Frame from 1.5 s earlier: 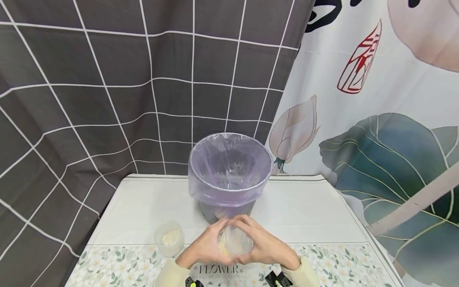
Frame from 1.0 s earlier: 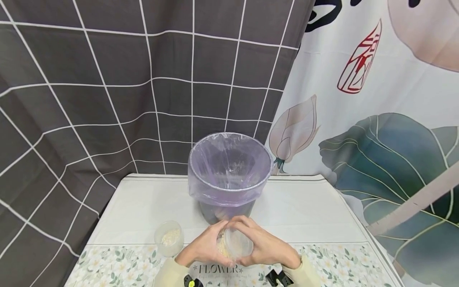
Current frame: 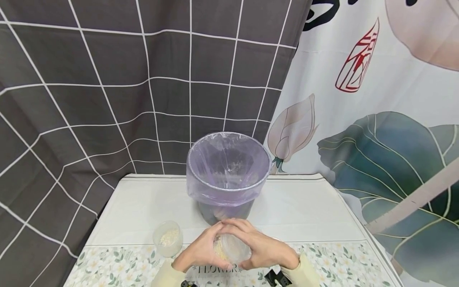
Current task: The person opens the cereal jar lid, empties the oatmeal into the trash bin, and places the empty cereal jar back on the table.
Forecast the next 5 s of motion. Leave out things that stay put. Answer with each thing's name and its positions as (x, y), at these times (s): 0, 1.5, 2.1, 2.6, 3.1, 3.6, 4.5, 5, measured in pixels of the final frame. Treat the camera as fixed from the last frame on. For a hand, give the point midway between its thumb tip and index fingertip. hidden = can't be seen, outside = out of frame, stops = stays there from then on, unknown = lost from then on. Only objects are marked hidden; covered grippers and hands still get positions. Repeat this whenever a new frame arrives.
clear plastic cereal jar: (229, 249) (230, 238) (230, 240) (229, 242) (228, 243) (227, 243) (222, 239) (218, 237)
translucent round jar lid: (236, 247) (235, 232) (236, 234) (236, 238) (235, 239) (236, 238) (250, 228) (256, 222)
left hand: (235, 245) (234, 238) (236, 242) (236, 244) (235, 245) (234, 245) (228, 241) (223, 237)
right hand: (234, 252) (234, 232) (234, 237) (233, 242) (233, 243) (234, 241) (248, 230) (255, 224)

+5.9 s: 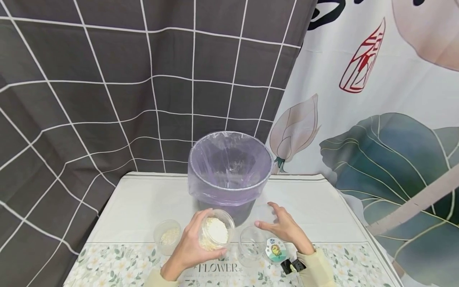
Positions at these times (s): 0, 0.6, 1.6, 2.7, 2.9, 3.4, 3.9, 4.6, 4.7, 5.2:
clear plastic cereal jar: (215, 230) (212, 229) (210, 226) (207, 222) (207, 220) (205, 219) (203, 217) (202, 214) stops
translucent round jar lid: (265, 216) (270, 217) (269, 221) (267, 221) (267, 221) (266, 223) (267, 224) stops
left hand: (221, 232) (216, 231) (215, 228) (211, 223) (210, 221) (209, 221) (207, 218) (205, 216) stops
right hand: (267, 214) (273, 214) (272, 219) (271, 221) (270, 222) (270, 224) (270, 221) (275, 209) (275, 207) (277, 199)

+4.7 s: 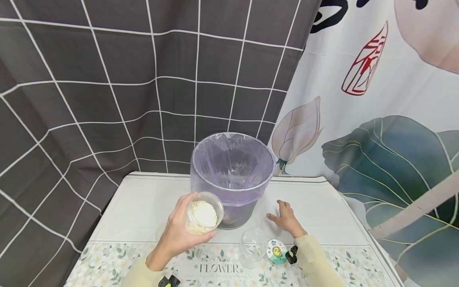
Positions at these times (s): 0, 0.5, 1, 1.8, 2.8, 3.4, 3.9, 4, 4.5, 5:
clear plastic cereal jar: (204, 214) (202, 212) (201, 211) (199, 202) (195, 192) (195, 188) (194, 183) (194, 183) (194, 180) (193, 178)
left hand: (207, 215) (206, 213) (204, 212) (203, 204) (199, 192) (198, 188) (198, 184) (198, 183) (197, 180) (197, 178)
right hand: (277, 208) (279, 200) (279, 192) (278, 178) (281, 164) (278, 152) (268, 147) (268, 147) (264, 149) (268, 155)

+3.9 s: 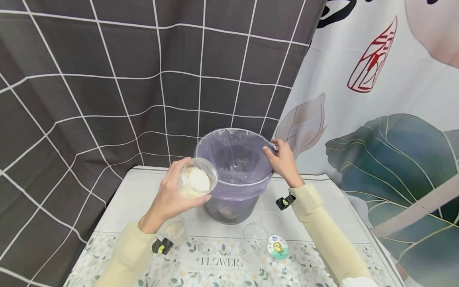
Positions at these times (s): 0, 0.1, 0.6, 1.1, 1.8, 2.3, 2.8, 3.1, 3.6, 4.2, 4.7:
clear plastic cereal jar: (197, 179) (197, 178) (197, 175) (196, 173) (196, 167) (200, 165) (203, 162) (205, 159) (208, 154) stops
left hand: (201, 179) (201, 178) (200, 175) (200, 173) (200, 168) (204, 164) (207, 162) (209, 160) (211, 153) stops

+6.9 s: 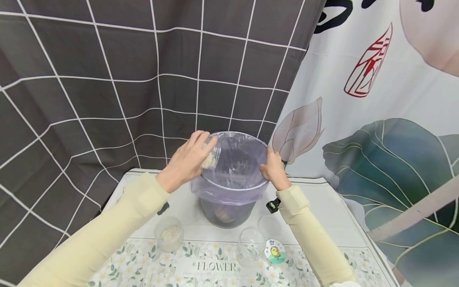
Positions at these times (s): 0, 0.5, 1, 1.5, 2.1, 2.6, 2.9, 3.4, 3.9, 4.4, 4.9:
clear plastic cereal jar: (206, 153) (207, 151) (211, 150) (214, 149) (217, 153) (219, 154) stops
left hand: (209, 151) (209, 148) (213, 148) (216, 147) (220, 150) (230, 153) (231, 158) (220, 153) (220, 155) (222, 161) (219, 157)

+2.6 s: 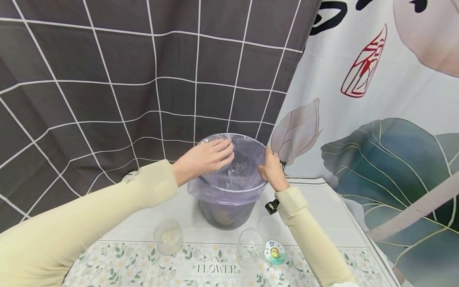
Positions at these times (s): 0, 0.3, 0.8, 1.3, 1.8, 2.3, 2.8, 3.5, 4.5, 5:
clear plastic cereal jar: (217, 155) (218, 156) (219, 157) (219, 158) (220, 162) (218, 158) (216, 158) (214, 155) (212, 146) (203, 147)
left hand: (228, 154) (229, 159) (218, 154) (218, 156) (220, 162) (217, 158) (216, 157) (213, 153) (216, 140) (205, 138)

